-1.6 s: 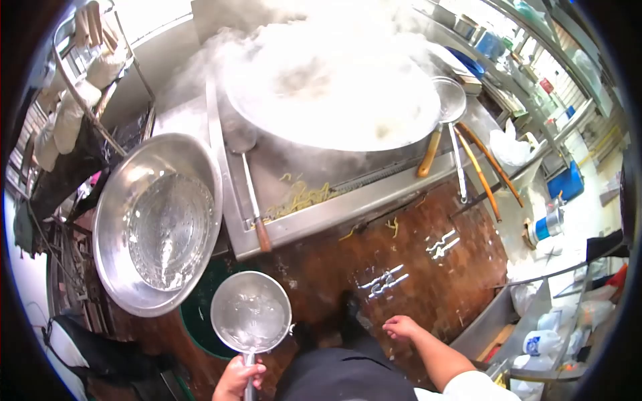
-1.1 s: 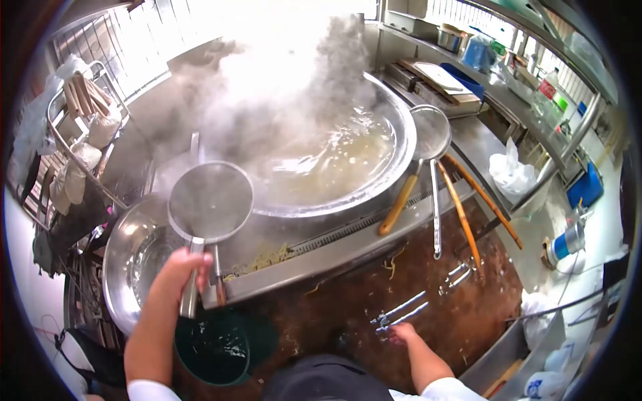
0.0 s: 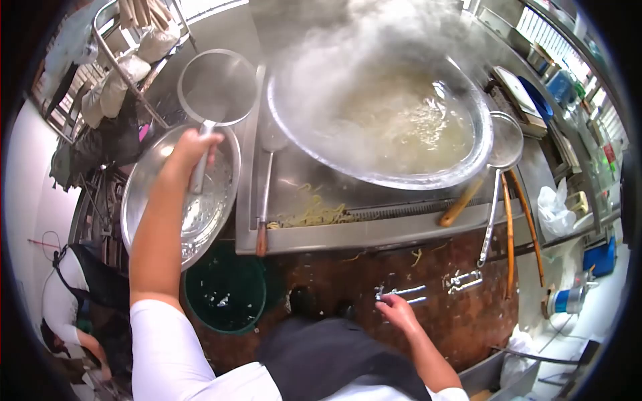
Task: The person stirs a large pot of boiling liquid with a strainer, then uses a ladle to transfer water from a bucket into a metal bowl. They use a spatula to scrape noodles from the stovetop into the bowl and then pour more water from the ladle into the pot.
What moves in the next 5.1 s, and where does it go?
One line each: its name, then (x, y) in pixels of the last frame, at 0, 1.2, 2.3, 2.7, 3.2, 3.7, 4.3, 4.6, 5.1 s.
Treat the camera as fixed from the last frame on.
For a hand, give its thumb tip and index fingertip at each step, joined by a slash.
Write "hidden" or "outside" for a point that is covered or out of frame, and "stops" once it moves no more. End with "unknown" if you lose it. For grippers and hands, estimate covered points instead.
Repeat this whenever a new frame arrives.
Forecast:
steel water ladle: (217, 89) (192, 185) stops
long metal spatula: (267, 185) (252, 183) (327, 212) (411, 191) (439, 193) (381, 205) (371, 216) (371, 218) (378, 215)
clump of yellow noodles: (316, 213) (316, 213) (316, 213) (316, 213) (316, 213) (312, 216) (322, 217) (312, 209) (330, 211)
left hand: (220, 137)/(213, 141) (173, 204)/(166, 195) (265, 224)/(268, 217) (274, 225)/(274, 219) (286, 214)/(281, 210) (304, 226)/(302, 220) (305, 205)/(307, 198) (283, 204)/(284, 197) (313, 198)/(314, 191)
right hand: (377, 303)/(380, 297) (262, 237)/(272, 232) (402, 271)/(404, 234) (489, 199)/(485, 190) (513, 194)/(504, 189) (459, 210)/(453, 209) (436, 228)/(445, 238) (433, 234)/(441, 241) (443, 234)/(448, 241)

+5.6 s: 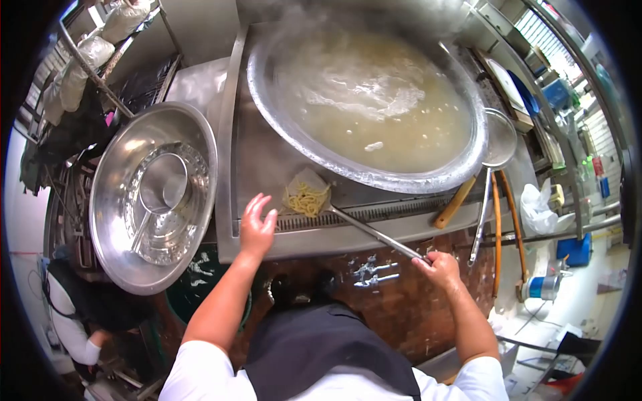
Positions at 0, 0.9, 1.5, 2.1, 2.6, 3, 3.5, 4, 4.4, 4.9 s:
long metal spatula: (358, 225) (336, 232) (139, 184) (57, 185) (45, 188) (51, 183) (351, 307) (382, 255) (387, 239) (392, 245)
clump of yellow noodles: (306, 199) (263, 182) (93, 165) (55, 179) hidden hidden hidden hidden hidden hidden
left hand: (274, 212)/(269, 198) (227, 308)/(228, 301) (205, 337)/(211, 327) (138, 313)/(148, 307) (137, 316)/(147, 308) (164, 327)/(172, 317) (233, 259)/(236, 250) (259, 224)/(259, 217) (264, 207)/(260, 201) (264, 215)/(264, 214)
right hand: (415, 260)/(430, 266) (421, 323)/(426, 335) (223, 320)/(274, 347) (65, 191)/(75, 198) (53, 176)/(53, 170) (76, 317)/(69, 312) (440, 387)/(466, 378) (460, 332)/(476, 320) (465, 298)/(477, 287) (464, 300)/(476, 288)

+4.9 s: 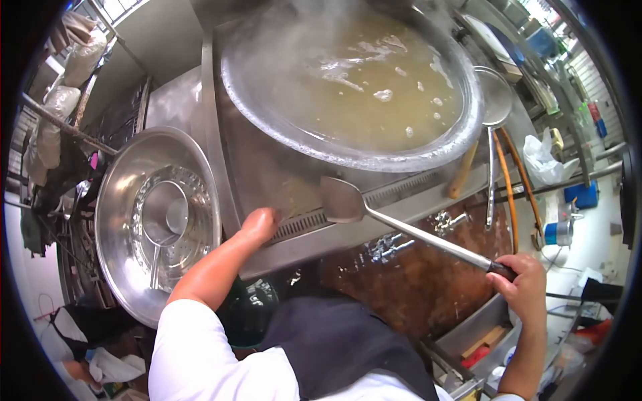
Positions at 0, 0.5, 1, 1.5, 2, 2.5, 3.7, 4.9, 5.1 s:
steel water ladle: (164, 214) (164, 214) (164, 214) (164, 214) (164, 214) (164, 214) (134, 222) (241, 337) (243, 320)
long metal spatula: (413, 233) (402, 225) (361, 215) (329, 238) (271, 263) (78, 233) (547, 215) (509, 171) (507, 167)
small noodle scraps: (291, 190) (300, 186) (277, 193) (245, 204) (220, 247) hidden hidden hidden hidden
left hand: (274, 221)/(274, 220) (289, 188)/(291, 183) (329, 189)/(314, 173) (219, 262)/(231, 243) (189, 248)/(186, 223) (168, 328)/(157, 320) (158, 273)/(161, 276) (251, 361)/(251, 363) (254, 340)/(255, 343)
right hand: (492, 277)/(503, 263) (481, 268)/(487, 262) (427, 260)/(431, 256) (429, 312)/(428, 308) (379, 345)/(381, 341) (82, 268)/(89, 260) (546, 262)/(550, 263) (535, 205)/(532, 205) (528, 196)/(529, 196)

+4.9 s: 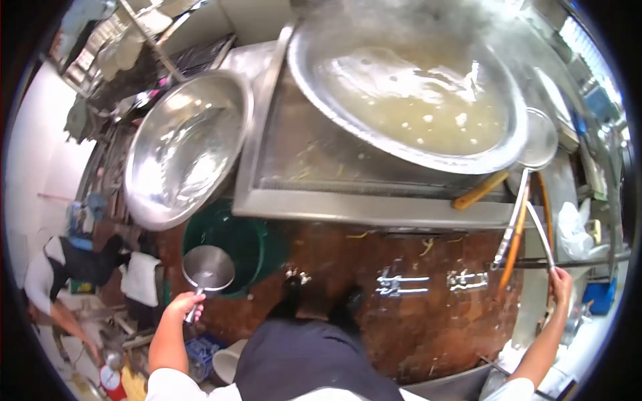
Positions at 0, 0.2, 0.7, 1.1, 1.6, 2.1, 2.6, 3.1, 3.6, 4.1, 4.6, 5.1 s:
steel water ladle: (208, 269) (219, 259) (219, 246) (237, 246) (213, 251) (200, 106) (232, 92) (246, 99) (245, 123) (256, 139) (226, 272) (220, 251)
left hand: (203, 296)/(202, 299) (220, 283)/(219, 286) (225, 271)/(221, 270) (234, 277)/(232, 274) (199, 311)/(202, 302) (173, 173)/(175, 164) (194, 132)/(197, 123) (201, 143)/(208, 131) (196, 169)/(200, 155) (218, 200)/(216, 184) (226, 320)/(226, 314) (224, 276)/(222, 278)
right hand: (552, 267)/(550, 267) (549, 255)/(550, 256) (469, 306)/(478, 304) (411, 333)/(415, 335) (357, 310)/(362, 305) (270, 172)/(277, 170) (284, 127)/(285, 128) (350, 192)/(356, 192) (271, 167)/(282, 165) (312, 171)/(315, 173) (383, 308)/(386, 307) (335, 333)/(341, 333)

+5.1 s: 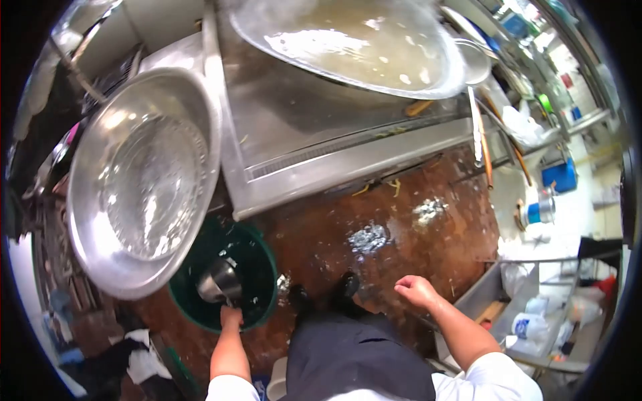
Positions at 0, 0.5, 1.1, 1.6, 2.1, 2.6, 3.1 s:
steel water ladle: (219, 282) (247, 284) (335, 164) (464, 43) (520, 64) (514, 76) (522, 94)
left hand: (238, 306)/(236, 309) (267, 333)/(261, 329) (262, 238)/(265, 207) (283, 171)/(271, 166) (294, 153)/(293, 160) (349, 127)/(333, 132) (367, 143)/(368, 143)
right hand: (398, 287)/(399, 284) (333, 314)/(333, 309) (335, 254)/(330, 247) (487, 90)/(479, 96) (524, 90)/(522, 91) (530, 112)/(529, 104) (536, 146)/(530, 136)

